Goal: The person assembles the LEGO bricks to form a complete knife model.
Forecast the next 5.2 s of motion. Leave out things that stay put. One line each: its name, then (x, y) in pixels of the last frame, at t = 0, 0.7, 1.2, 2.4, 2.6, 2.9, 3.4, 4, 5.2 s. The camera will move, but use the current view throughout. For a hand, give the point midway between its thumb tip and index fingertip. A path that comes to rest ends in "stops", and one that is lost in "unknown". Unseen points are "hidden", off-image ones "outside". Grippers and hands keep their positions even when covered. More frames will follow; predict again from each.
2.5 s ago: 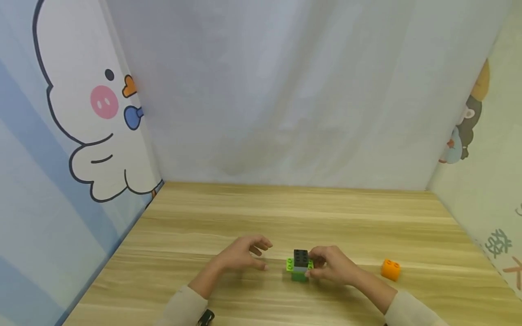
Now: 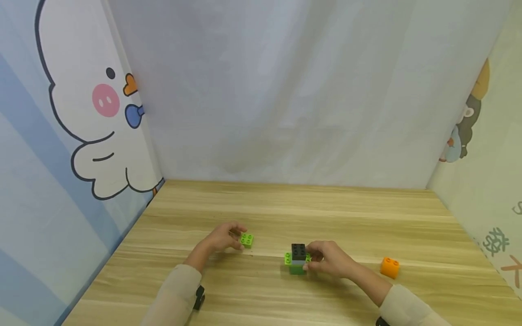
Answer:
lime green square brick: (247, 240) (246, 240) (248, 236) (266, 237) (271, 237) (274, 237) (282, 236) (289, 238) (296, 244)
left hand: (242, 235) (242, 235) (244, 231) (261, 231) (265, 232) (269, 232) (275, 231) (281, 235) (289, 238)

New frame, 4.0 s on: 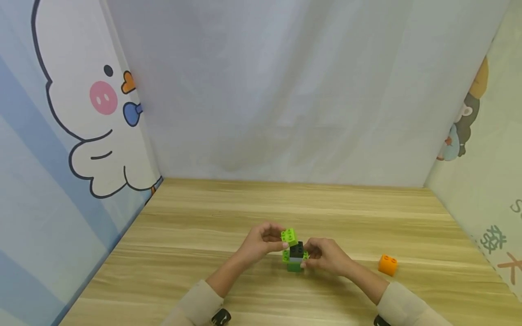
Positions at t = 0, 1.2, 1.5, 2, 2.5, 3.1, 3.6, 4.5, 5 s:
lime green square brick: (289, 236) (296, 243) stops
left hand: (280, 233) (288, 237) (289, 238) (289, 238) (289, 238) (288, 238) (281, 241) (280, 247) (280, 249)

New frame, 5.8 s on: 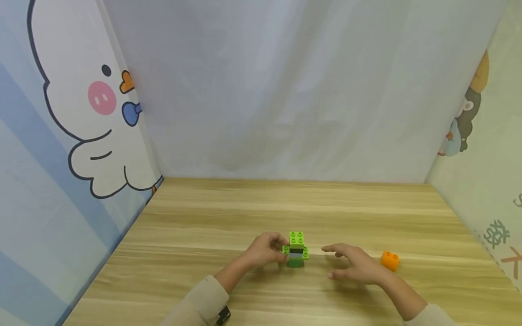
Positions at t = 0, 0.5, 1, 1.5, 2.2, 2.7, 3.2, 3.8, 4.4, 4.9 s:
orange curved brick: (391, 261) (391, 261) (391, 261) (391, 261) (391, 259) (383, 255) (380, 255) (381, 246) (370, 246) (358, 242)
right hand: (317, 254) (331, 250) (346, 250) (361, 246) (379, 247) (373, 248) (367, 249) (369, 242) (358, 241) (348, 236)

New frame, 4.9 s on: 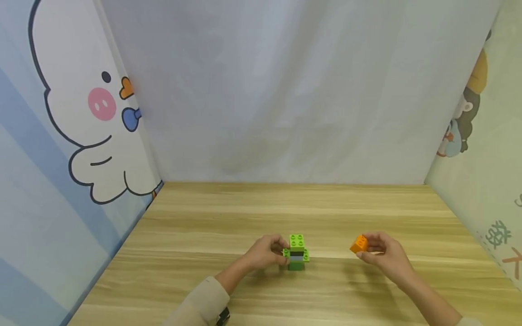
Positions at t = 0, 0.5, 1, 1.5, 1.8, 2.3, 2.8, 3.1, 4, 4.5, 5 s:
orange curved brick: (359, 244) (338, 241) (322, 236) (311, 232) (304, 232) (298, 232) (297, 235) stops
right hand: (349, 238) (331, 236) (316, 232) (306, 229) (299, 228) (292, 227) (291, 229) stops

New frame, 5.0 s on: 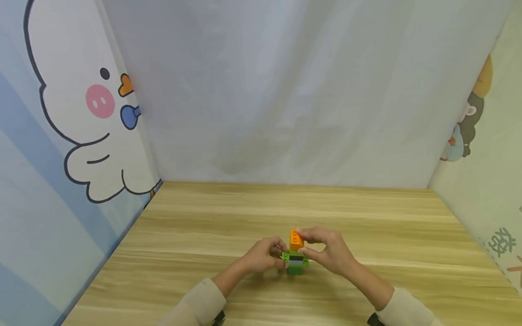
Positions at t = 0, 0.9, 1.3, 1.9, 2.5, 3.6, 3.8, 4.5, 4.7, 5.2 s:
lime green square brick: (296, 253) (296, 253) (296, 253) (296, 253) (296, 253) (298, 238) (300, 235) (299, 226) stops
orange curved brick: (296, 240) (296, 240) (297, 241) (297, 241) (299, 241) (299, 227) (300, 222) (299, 217) stops
green, blue and black brick knife hilt: (295, 264) (295, 264) (295, 264) (295, 264) (295, 264) (298, 256) (298, 254) (299, 250) stops
left hand: (282, 253) (281, 253) (281, 253) (282, 253) (283, 254) (284, 241) (286, 236) stops
right hand: (291, 236) (293, 238) (292, 239) (292, 237) (294, 237) (295, 226) (296, 225) stops

